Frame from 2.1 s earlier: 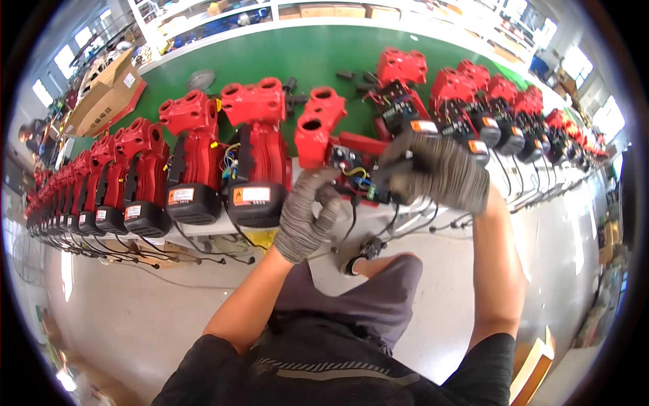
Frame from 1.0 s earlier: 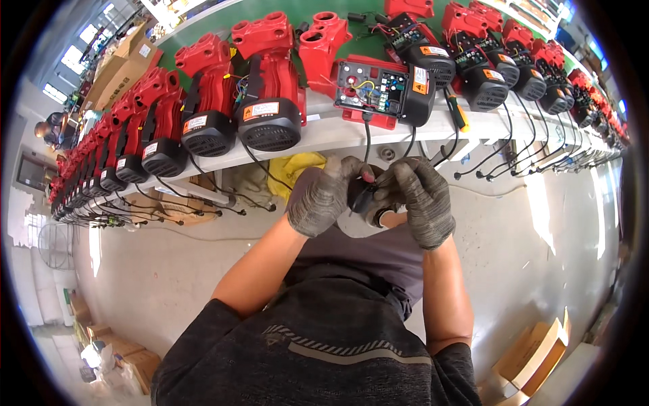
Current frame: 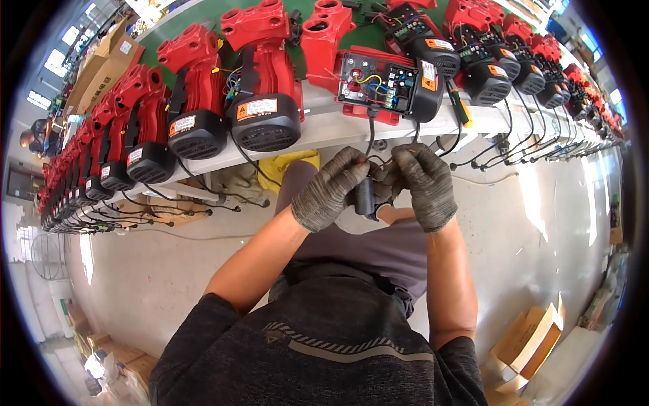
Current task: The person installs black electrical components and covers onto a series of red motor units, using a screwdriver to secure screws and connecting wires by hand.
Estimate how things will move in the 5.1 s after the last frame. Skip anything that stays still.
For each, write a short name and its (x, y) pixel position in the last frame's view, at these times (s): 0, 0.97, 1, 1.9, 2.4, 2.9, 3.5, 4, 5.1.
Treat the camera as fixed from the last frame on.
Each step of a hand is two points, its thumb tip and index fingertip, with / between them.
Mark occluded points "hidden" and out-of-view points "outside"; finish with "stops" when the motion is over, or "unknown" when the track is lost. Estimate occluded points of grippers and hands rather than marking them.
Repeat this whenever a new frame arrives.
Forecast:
black cylindrical capacitor with wires: (364, 195) (324, 136) (320, 134) (349, 115) hidden hidden hidden hidden hidden
left hand: (370, 166)/(379, 168) (347, 129)/(347, 125) (344, 126)/(345, 123) (361, 104)/(365, 94) (361, 106)/(364, 98) (363, 122)/(370, 107) (368, 111)/(370, 98) (371, 116)/(376, 103) (373, 111)/(379, 97)
right hand: (402, 155)/(394, 153) (396, 101)/(394, 89) (388, 96)/(386, 82) (381, 116)/(377, 104) (379, 109)/(379, 102) (381, 115)/(373, 120) (384, 116)/(382, 101) (381, 116)/(384, 113) (394, 123)/(384, 104)

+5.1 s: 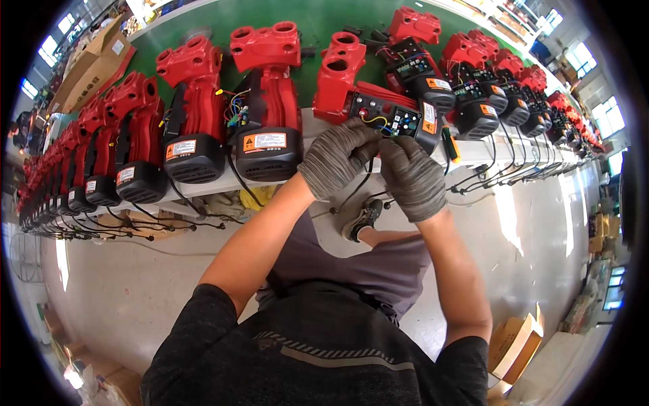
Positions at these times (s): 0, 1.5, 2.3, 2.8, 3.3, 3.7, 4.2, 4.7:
green and orange screwdriver: (448, 140) (448, 140) (448, 140) (448, 140) (445, 134) (515, 173) (450, 215) (437, 206)
right hand: (392, 160)/(386, 143) (388, 150)/(387, 148) (385, 145)/(382, 148) (422, 159)/(425, 148) (443, 147)/(454, 135) (515, 183)/(522, 173) (472, 239)/(500, 235) (450, 230)/(481, 226)

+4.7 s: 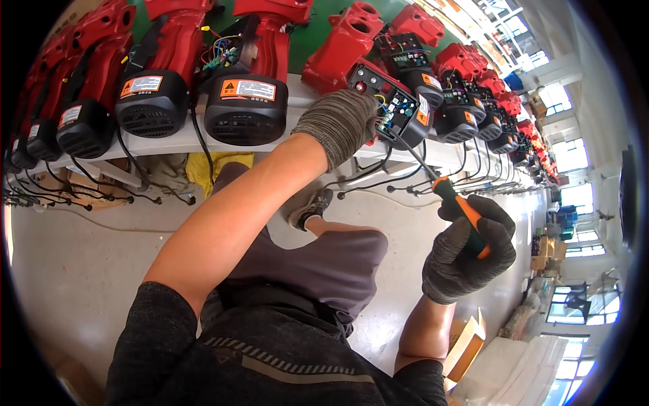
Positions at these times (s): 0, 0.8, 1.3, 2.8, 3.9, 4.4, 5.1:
green and orange screwdriver: (448, 193) (430, 181) (424, 186) (424, 183) (422, 182) (421, 186) (422, 178)
right hand: (454, 220)/(488, 218) (444, 228)/(438, 180) (430, 228)/(438, 193) (430, 230)/(432, 197) (427, 228)/(434, 197) (422, 242)/(416, 219) (427, 232)/(433, 186)

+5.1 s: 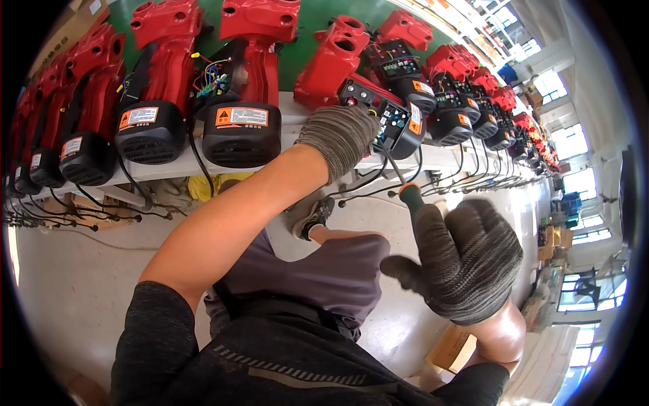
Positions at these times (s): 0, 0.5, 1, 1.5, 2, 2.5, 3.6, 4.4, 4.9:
green and orange screwdriver: (411, 196) (403, 194) (416, 186) (422, 177) (411, 180) (409, 175) (410, 171) (415, 174) (426, 195)
right hand: (420, 244)/(422, 203) (417, 244)/(411, 201) (436, 237)/(430, 195) (456, 212)/(439, 182) (436, 215)/(428, 188) (430, 205)/(424, 185) (440, 227)/(432, 199) (415, 189)/(410, 182) (415, 194)/(414, 180)

